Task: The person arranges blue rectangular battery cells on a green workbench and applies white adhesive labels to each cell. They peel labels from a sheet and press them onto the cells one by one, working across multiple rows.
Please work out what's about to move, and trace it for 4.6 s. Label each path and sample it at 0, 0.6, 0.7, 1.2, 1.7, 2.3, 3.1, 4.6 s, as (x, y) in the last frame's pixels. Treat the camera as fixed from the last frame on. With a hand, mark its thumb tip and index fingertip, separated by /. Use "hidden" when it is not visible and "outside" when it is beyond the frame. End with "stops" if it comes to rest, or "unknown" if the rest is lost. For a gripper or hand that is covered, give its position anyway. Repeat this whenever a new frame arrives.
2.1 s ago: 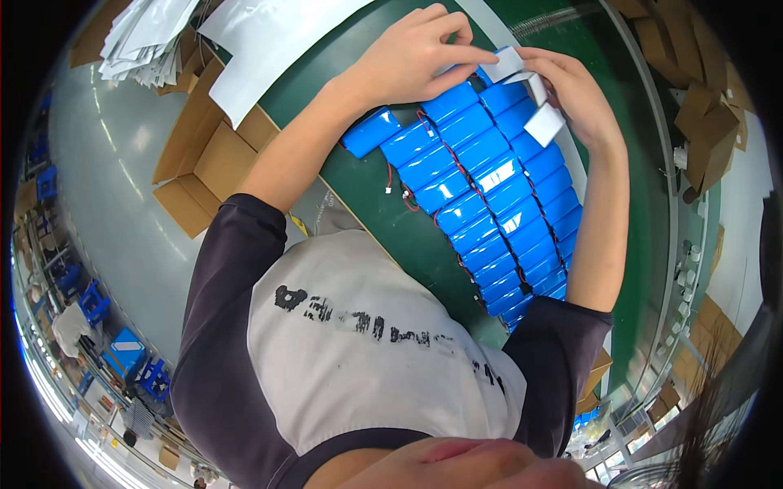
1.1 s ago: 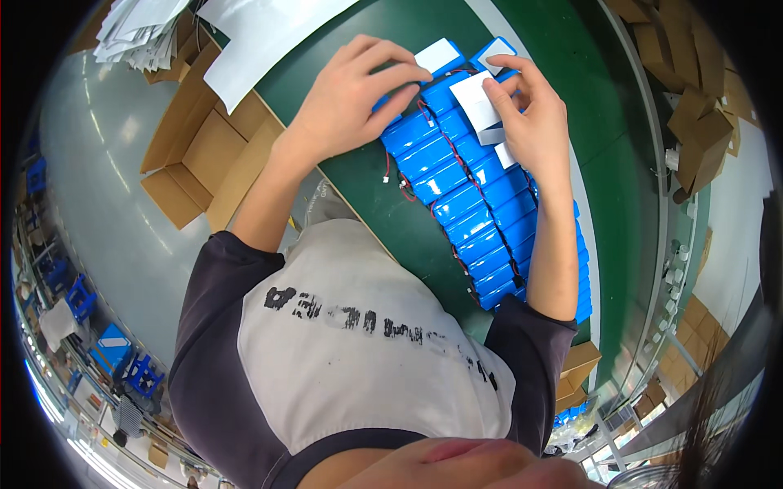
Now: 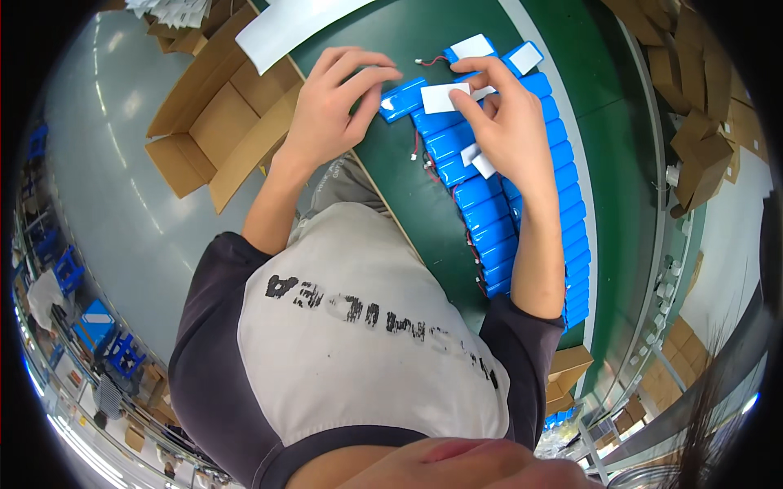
blue battery cell with wire: (438, 119) (438, 119) (438, 119) (438, 119) (438, 119) (449, 126) (414, 126) (414, 126)
white adhesive label: (444, 98) (403, 100) (405, 104) (410, 89) (405, 94) stops
white adhesive label: (471, 154) (467, 143) (467, 141) (464, 132) (462, 143) (475, 153) (419, 135) (415, 122)
white adhesive label: (485, 166) (496, 171) (498, 172) (508, 176) (491, 188) (485, 209) (468, 193) (449, 138)
left hand: (376, 86)/(398, 75) (368, 121)/(400, 105) (374, 122)/(402, 105) (403, 124)/(426, 100) (446, 147)/(450, 134) (441, 149)/(453, 118) (375, 162)/(388, 148) (408, 169)/(447, 153)
right hand: (460, 97)/(462, 70) (437, 77)/(440, 48) (479, 57)/(491, 26) (487, 123)/(492, 96) (484, 133)/(502, 114) (497, 153)/(502, 153) (444, 125)/(452, 130) (458, 127)/(453, 107)

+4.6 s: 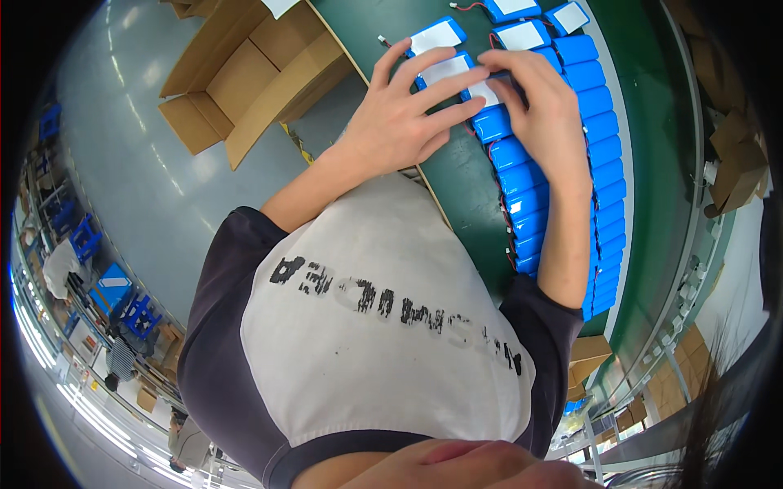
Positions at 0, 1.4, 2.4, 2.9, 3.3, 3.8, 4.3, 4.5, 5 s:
large white label sheet: (279, 5) (540, 84) (551, 157) (540, 174) (529, 140) (480, 24) (414, 100) (421, 97) (450, 60)
white adhesive label: (485, 93) hidden hidden hidden hidden (510, 101) hidden hidden hidden
white adhesive label: hidden hidden (634, 89) (643, 123) (679, 145) (656, 133) (547, 68) (540, 64) (547, 61)
white adhesive label: hidden hidden hidden hidden hidden (623, 152) (553, 96) (541, 90) (598, 69)
white adhesive label: hidden hidden hidden hidden hidden (602, 173) (560, 122) (549, 113) (599, 94)
white adhesive label: hidden hidden hidden hidden hidden (573, 185) (564, 146) (554, 136) (597, 123)
right hand: (495, 79)/(491, 57) (589, 157)/(611, 131) (613, 134)/(594, 110) (603, 144)/(622, 138) (636, 169)/(633, 127) (642, 155)/(628, 140) (564, 75)/(561, 78) (549, 66)/(549, 75) (606, 59)/(609, 57)

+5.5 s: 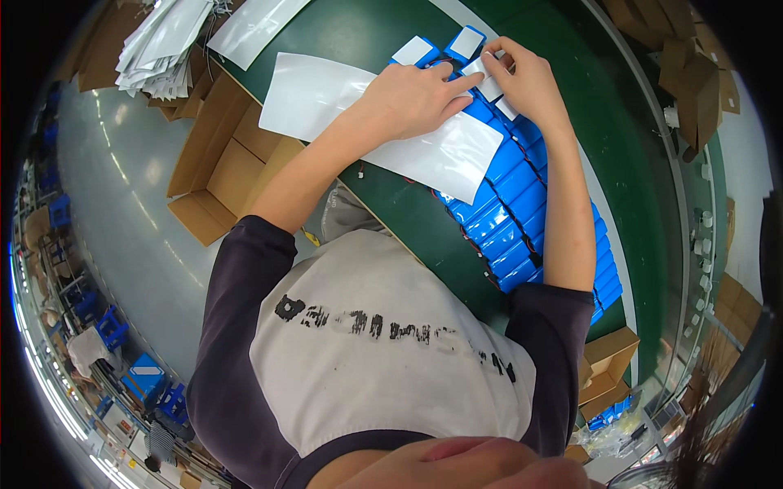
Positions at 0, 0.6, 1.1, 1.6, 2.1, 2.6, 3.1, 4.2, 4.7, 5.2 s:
large white label sheet: (382, 126) (382, 126) (382, 126) (358, 169) (361, 176) (369, 178) (449, 101) (450, 156) (445, 140) (332, 92)
white adhesive label: (507, 108) (518, 110) (503, 112) (485, 114) (464, 116) (465, 114) hidden hidden hidden (467, 117)
white adhesive label: hidden hidden hidden hidden hidden hidden hidden (505, 127) (503, 144) (524, 153)
left hand: (460, 99)/(475, 80) (465, 84)/(476, 75) (462, 103)/(490, 93) (419, 120)/(428, 117) (424, 145)/(452, 126) (425, 133)/(452, 112) (339, 50)/(396, 40) (455, 118)/(477, 108) (439, 91)/(446, 84) (274, 39)/(284, 27)
right hand: (486, 58)/(488, 52) (512, 75)/(509, 49) (518, 70)/(521, 43) (496, 106)/(484, 72) (467, 111)/(452, 85) (468, 95)/(469, 83) (454, 139)/(453, 116) (467, 198)/(502, 128) (471, 246)/(495, 142) (530, 192)/(528, 154)

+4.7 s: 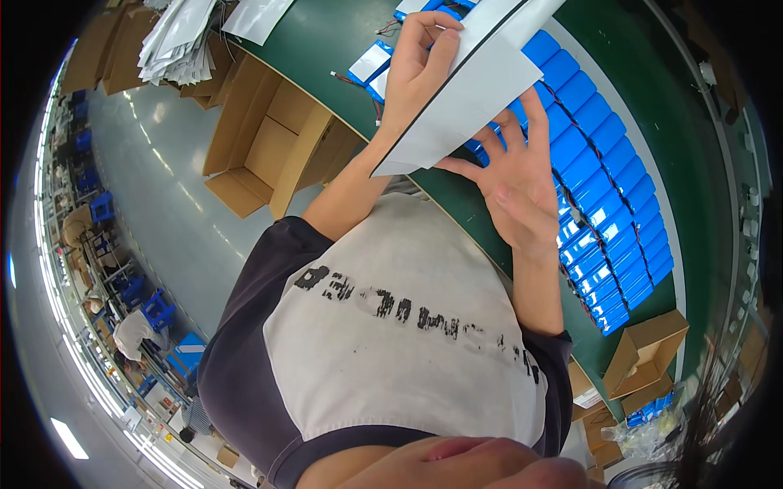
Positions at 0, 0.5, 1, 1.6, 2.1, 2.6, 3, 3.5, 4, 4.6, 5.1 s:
large white label sheet: (465, 86) (345, 51) (400, 194) (411, 188) (423, 197) (434, 196) (433, 177) (446, 164) (453, 161) (478, 120) (478, 120)
white adhesive label: (516, 71) (546, 84) (465, 111) (469, 107) (459, 108) stops
white adhesive label: hidden (530, 115) (481, 133) (497, 134) (488, 129) (494, 124) (487, 126) stops
white adhesive label: hidden (514, 145) (487, 151) (496, 153) (496, 148) (545, 114) (509, 86) (505, 85) (516, 74) hidden hidden
white adhesive label: hidden (496, 170) hidden hidden hidden hidden (522, 101) (519, 100) (559, 78) (538, 48) (541, 44)
white adhesive label: hidden (495, 199) (511, 178) (514, 184) (532, 186) (577, 158) (561, 126) (554, 121) (608, 139) (575, 77) (579, 37)
left hand: (446, 33)/(455, 27) (273, 8)/outside (418, 144)/(431, 125) (431, 135)/(467, 111) (434, 151)/(473, 133) (455, 152)/(476, 141) (457, 123)/(482, 109) (473, 117)/(508, 96) (490, 108)/(509, 92) (499, 80)/(526, 58) (516, 70)/(534, 57)
right hand: (493, 185)/(514, 79) (557, 126)/(552, 90) (484, 107)/(490, 104) (505, 120)/(511, 100) (499, 130)/(495, 108) (553, 90)/(556, 65) (527, 75)/(520, 48) (523, 78)/(526, 54) (579, 78)/(576, 51) (546, 37)/(532, 14) (587, 45)/(574, 14)

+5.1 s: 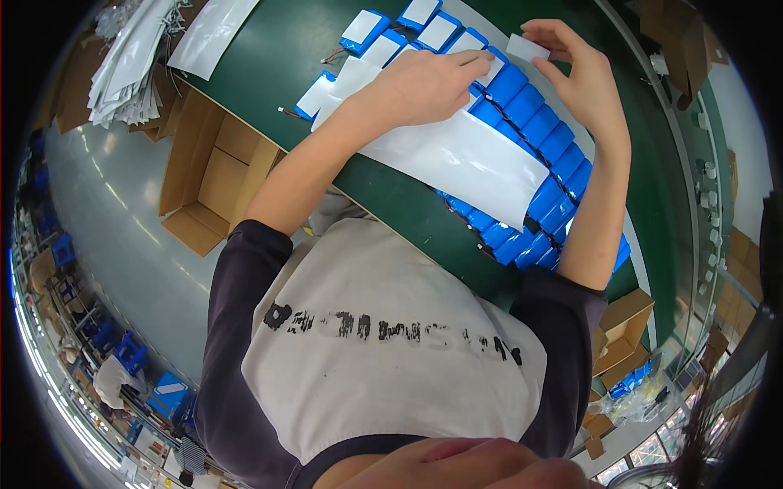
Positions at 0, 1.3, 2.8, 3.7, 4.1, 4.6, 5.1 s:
large white label sheet: (434, 147) (398, 71) (283, 44) (455, 61) (123, 56) (146, 26) (134, 35)
white adhesive label: (527, 49) hidden (507, 87) stops
white adhesive label: hidden hidden hidden hidden (477, 155) (450, 176) (446, 181)
left hand: (462, 87)/(481, 72) outside (323, 22)/(330, 7) (415, 76)/(394, 61) unknown
right hand: (536, 56)/(524, 27) (547, 76)/(508, 48) (399, 137)/(419, 96) (437, 142)/(450, 115) (487, 156)/(498, 147) (465, 174)/(473, 166) (463, 179)/(469, 173)

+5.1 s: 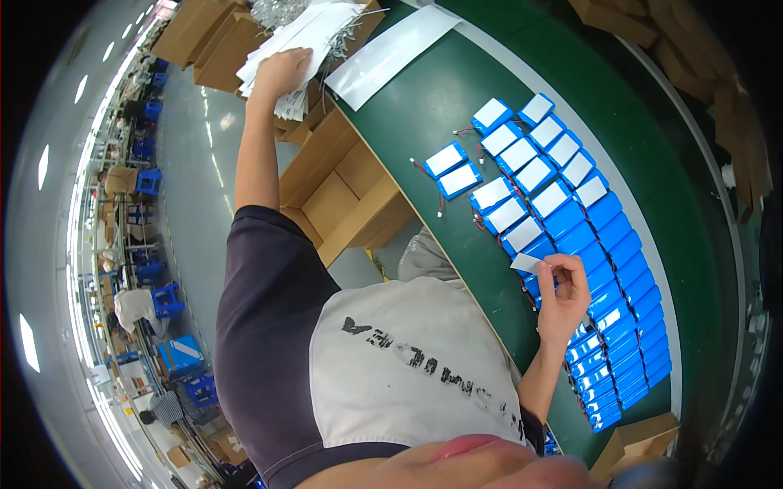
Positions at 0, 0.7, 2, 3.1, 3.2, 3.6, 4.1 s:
glossy white backing sheet: (389, 54) (412, 13) hidden hidden hidden hidden hidden
white adhesive label: (527, 264) (535, 268) (574, 223) hidden hidden hidden hidden
left hand: (299, 55)/(310, 43) (359, 36)/(367, 19) (510, 196)/(528, 190) (558, 239)/(575, 215) (559, 239)/(576, 215) (561, 244)/(569, 229) (560, 247)/(569, 243)
right hand: (541, 266)/(547, 261) (548, 271)/(555, 267) (590, 215)/(588, 204) unknown

